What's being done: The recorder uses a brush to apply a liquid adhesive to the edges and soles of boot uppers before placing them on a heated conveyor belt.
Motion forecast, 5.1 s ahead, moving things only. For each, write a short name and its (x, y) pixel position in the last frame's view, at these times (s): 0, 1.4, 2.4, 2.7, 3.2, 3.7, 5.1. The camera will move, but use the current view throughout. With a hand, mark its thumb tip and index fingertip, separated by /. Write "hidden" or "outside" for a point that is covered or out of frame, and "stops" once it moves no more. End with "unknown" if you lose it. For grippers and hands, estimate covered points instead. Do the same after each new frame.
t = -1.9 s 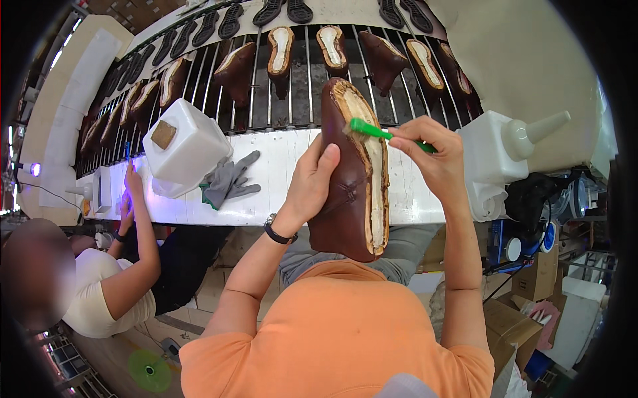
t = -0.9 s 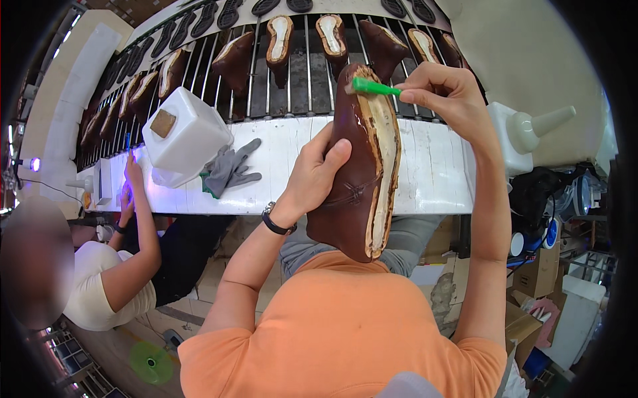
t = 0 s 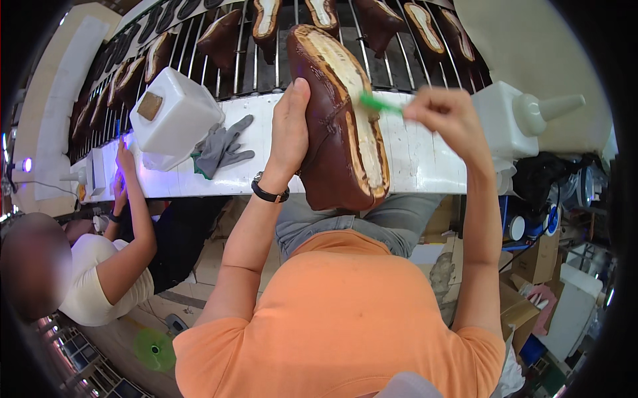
green glue brush: (387, 106) (383, 155) (405, 78) (383, 114) (415, 77) (387, 123) (401, 145)
brown leather boot upper: (339, 124) (355, 178) (346, 179) (328, 114) (306, 103) (297, 150) (155, 37)
left hand: (297, 81)/(325, 85) (365, 130)/(388, 142) (362, 156)/(387, 174) (298, 96)/(331, 80) (265, 85)/(294, 67) (289, 117)/(275, 117) (149, 44)/(148, 46)
right hand: (404, 113)/(406, 114) (396, 155)/(394, 143) (427, 88)/(426, 82) (361, 151)/(368, 102) (400, 114)/(390, 105) (392, 128)/(406, 113) (402, 153)/(418, 140)

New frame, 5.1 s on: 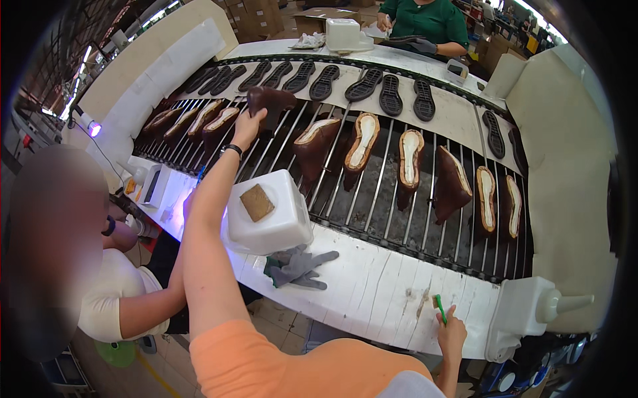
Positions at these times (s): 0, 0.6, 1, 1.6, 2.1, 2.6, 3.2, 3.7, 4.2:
green glue brush: (441, 309) (438, 303) (434, 331) (500, 359) (501, 354) (516, 344) (390, 343) (426, 283) (412, 309)
brown leather boot upper: (269, 102) (292, 135) stops
brown leather boot upper: (315, 145) (315, 145) (353, 142) (386, 267) (379, 287) (364, 301) (383, 325) (385, 322) (385, 328)
left hand: (266, 112)/(263, 112) (360, 113)/(340, 105) (353, 152)/(334, 131) (370, 288)/(369, 266) (387, 265)/(377, 248) (379, 306)/(369, 284) (385, 326)/(370, 308) (394, 330)/(376, 318) (389, 325)/(382, 315)
right hand: (438, 317)/(455, 307) (436, 311)/(454, 308) (434, 341)/(444, 330) (495, 370)/(499, 371) (496, 366)/(497, 365) (512, 348)/(511, 342) (396, 350)/(401, 344) (430, 297)/(432, 299) (421, 321)/(423, 320)

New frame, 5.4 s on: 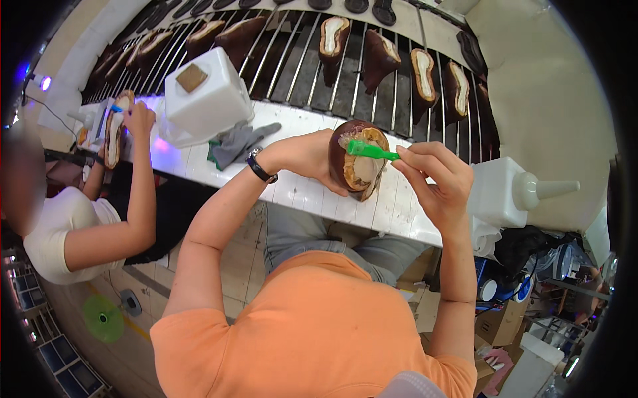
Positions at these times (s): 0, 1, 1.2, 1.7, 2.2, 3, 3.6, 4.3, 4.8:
green glue brush: (377, 152) (422, 154) (483, 230) (478, 248) (495, 242) (430, 131) (443, 124) (421, 165) (415, 158)
brown leather boot upper: (357, 159) (345, 150) (317, 164) (304, 167) (315, 167) (386, 170) (386, 178) (376, 167) (372, 165)
left hand: (346, 195)/(370, 154) (333, 119)/(351, 126) (304, 134)/(340, 155) (311, 146)/(337, 140) (295, 135)/(322, 140) (385, 157)/(380, 127) (392, 175)/(386, 134) (376, 138)/(378, 127) (373, 134)/(377, 129)
right hand: (398, 163)/(406, 157) (429, 174)/(430, 172) (482, 248)/(485, 248) (479, 260)/(479, 264) (495, 243)/(490, 237) (440, 151)/(447, 145) (457, 139)/(460, 134) (432, 186)/(436, 181) (433, 171)/(436, 168)

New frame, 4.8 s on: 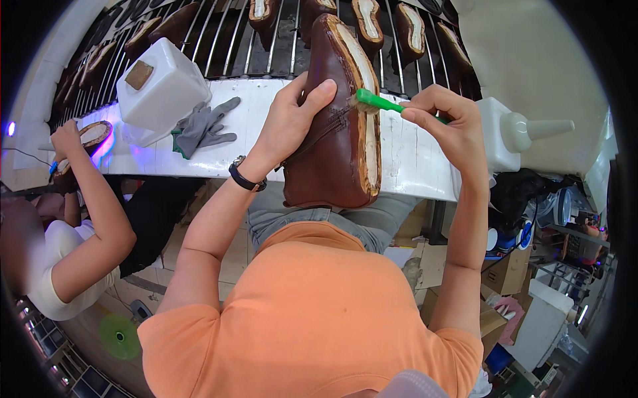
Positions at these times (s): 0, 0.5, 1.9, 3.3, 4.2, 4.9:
green glue brush: (385, 103) (390, 165) (384, 141) (476, 210) stops
brown leather boot upper: (337, 119) (334, 149) (336, 153) (228, 69) (229, 17) (229, 17)
left hand: (331, 84)/(337, 80) (335, 94)/(352, 111) (340, 96)/(358, 112) (214, 84)/(214, 77) (284, 107)/(262, 84) (325, 192)/(336, 163)
right hand: (407, 115)/(411, 112) (405, 166)/(410, 157) (404, 147)/(412, 138) (502, 185)/(501, 189) (350, 181)/(372, 154) (350, 185)/(362, 159)

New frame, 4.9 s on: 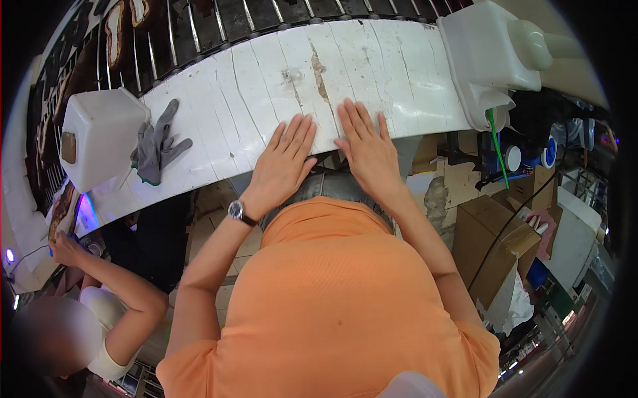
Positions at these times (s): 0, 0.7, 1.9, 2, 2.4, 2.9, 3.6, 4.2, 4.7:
scrap of translucent film: hidden (345, 111) (364, 103) (369, 110) (371, 101) (355, 92) (336, 87) (329, 82) (390, 42)
left hand: (312, 159)/(313, 124) (337, 120)/(339, 104) (361, 102)/(354, 88) (366, 106)/(360, 80) (367, 108)/(372, 102) (342, 72)/(346, 75) (341, 98)/(336, 75) (330, 73)/(331, 73) (344, 84)/(339, 68)
right hand: (338, 142)/(344, 108) (372, 112)/(379, 87) (370, 98)/(371, 96) (373, 98)/(375, 96) (377, 92)/(379, 91) (363, 115)/(370, 107) (341, 83)/(348, 78) (338, 83)/(337, 77) (391, 38)/(391, 33)

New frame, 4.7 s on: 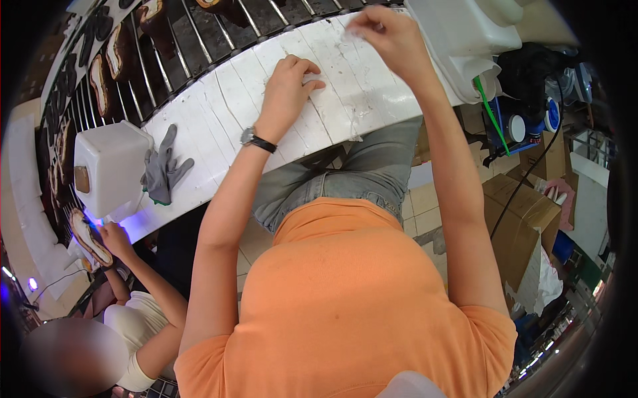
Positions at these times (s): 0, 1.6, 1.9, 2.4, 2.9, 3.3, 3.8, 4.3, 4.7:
scrap of translucent film: (353, 33) (324, 50) (328, 26) (328, 32) (309, 45) (322, 31) (299, 18) (302, 9) (312, 15)
left hand: (324, 84)/(316, 69) (324, 48)/(327, 45) (330, 29)/(330, 24) (317, 43)/(321, 39) (306, 53)/(305, 36) (305, 38)/(311, 36) (294, 10)/(304, 8) outside (301, 20)/(306, 15)
right hand: (354, 29)/(353, 24) (325, 61)/(328, 53) (342, 37)/(344, 34) (346, 28)/(346, 16) (320, 34)/(319, 31) (335, 31)/(334, 13) (312, 19)/(310, 13) (314, 32)/(314, 27) (317, 9)/(317, 3)

